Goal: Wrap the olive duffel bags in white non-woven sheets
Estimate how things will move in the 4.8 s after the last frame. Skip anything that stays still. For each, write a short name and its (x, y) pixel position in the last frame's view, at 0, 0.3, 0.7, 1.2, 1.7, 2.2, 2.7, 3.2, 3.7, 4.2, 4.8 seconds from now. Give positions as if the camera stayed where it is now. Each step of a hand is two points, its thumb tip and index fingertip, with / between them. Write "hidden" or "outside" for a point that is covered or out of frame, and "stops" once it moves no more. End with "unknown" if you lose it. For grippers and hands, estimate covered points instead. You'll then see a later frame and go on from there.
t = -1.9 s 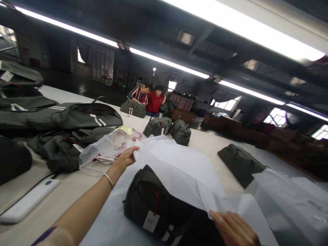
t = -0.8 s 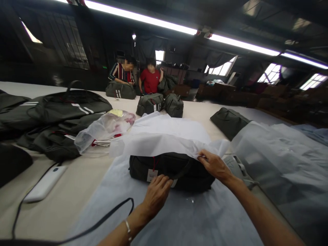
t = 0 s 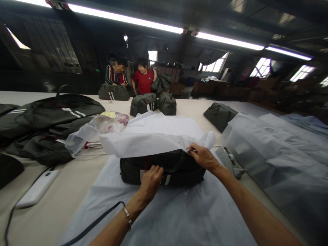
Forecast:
olive duffel bag: (163, 169) (161, 177) (164, 177) (164, 177) (165, 167) (166, 189) (162, 189) stops
white non-woven sheet: (156, 143) (156, 151) (152, 151) (154, 145) (154, 145) (154, 145) (152, 164) (153, 157) (143, 182) (141, 200) (148, 190)
left hand: (160, 174)/(162, 174) (160, 180)/(160, 182) (151, 199)/(151, 201) (131, 191)/(131, 193) (123, 157)/(124, 153) (117, 169)/(123, 169) (76, 165)/(88, 161) (103, 148)/(106, 147) (74, 169)/(78, 166) (68, 180)/(64, 174) (188, 205)/(200, 191)
right hand: (189, 150)/(187, 150) (190, 157)/(187, 156) (188, 160)/(187, 160) (208, 172)/(206, 173) (209, 151)/(204, 150) unknown

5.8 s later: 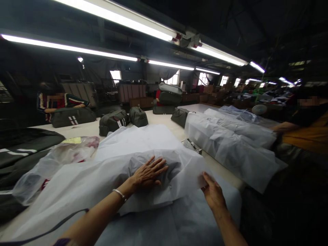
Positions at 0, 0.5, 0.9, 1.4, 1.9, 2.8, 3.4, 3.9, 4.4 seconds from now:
white non-woven sheet: (138, 181) (136, 183) (142, 175) (139, 171) (139, 186) (137, 200) (139, 210) (136, 206) (132, 202)
left hand: (161, 185)/(168, 168) (161, 185)/(168, 168) (161, 188)/(168, 169) (160, 188)/(167, 168) (162, 184)/(169, 168) (162, 181)/(169, 167) (162, 182)/(169, 168) (162, 183)/(168, 169) (162, 186)/(164, 178)
right hand: (205, 173)/(205, 172) (213, 197)/(212, 199) unknown

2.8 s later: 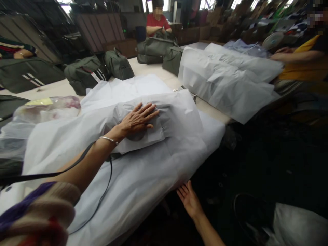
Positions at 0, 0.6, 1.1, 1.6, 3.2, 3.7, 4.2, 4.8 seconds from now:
white non-woven sheet: (131, 143) (134, 151) (129, 148) (127, 145) (120, 129) (128, 132) (135, 134) (121, 137)
left hand: (152, 126)/(158, 112) (152, 126)/(158, 113) (152, 128)/(157, 114) (153, 130)/(154, 123) (134, 162)/(133, 162) (46, 225)/(31, 225) (98, 225)/(89, 189) (104, 192)/(107, 184)
right hand: (188, 181)/(184, 181) (183, 197)/(183, 193) unknown

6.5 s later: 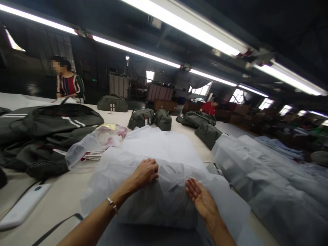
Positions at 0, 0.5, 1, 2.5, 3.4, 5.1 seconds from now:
olive duffel bag: (159, 198) (159, 198) (159, 198) (165, 198) (158, 199) (168, 201)
white non-woven sheet: (159, 191) (161, 192) (157, 191) (178, 193) (178, 191) (184, 190)
left hand: (157, 175)/(156, 175) (174, 186)/(177, 186) (188, 189)/(192, 179) (188, 186)/(191, 178) (187, 186)/(190, 178) (192, 185)/(192, 182)
right hand: (194, 180)/(192, 179) (187, 184)/(184, 178) (225, 192)/(222, 185) unknown

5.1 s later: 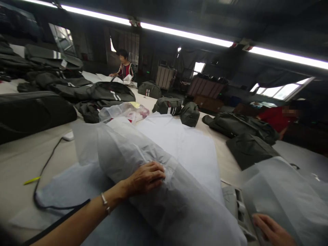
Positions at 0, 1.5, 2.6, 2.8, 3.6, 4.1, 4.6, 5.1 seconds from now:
white non-woven sheet: (151, 181) (144, 179) (97, 151) (91, 147) (121, 155) (124, 158) (123, 158) (126, 162)
left hand: (162, 183)/(166, 180) (163, 187)/(161, 181) (75, 133)/(80, 137) (87, 124)/(98, 125) (84, 129)/(98, 136) (89, 142)/(93, 141) (118, 148)/(122, 141) (122, 145)/(124, 139)

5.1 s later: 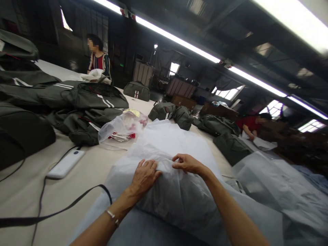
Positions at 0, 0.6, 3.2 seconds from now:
right hand: (172, 165)/(171, 163) (185, 166)/(185, 162) (264, 198)/(261, 202)

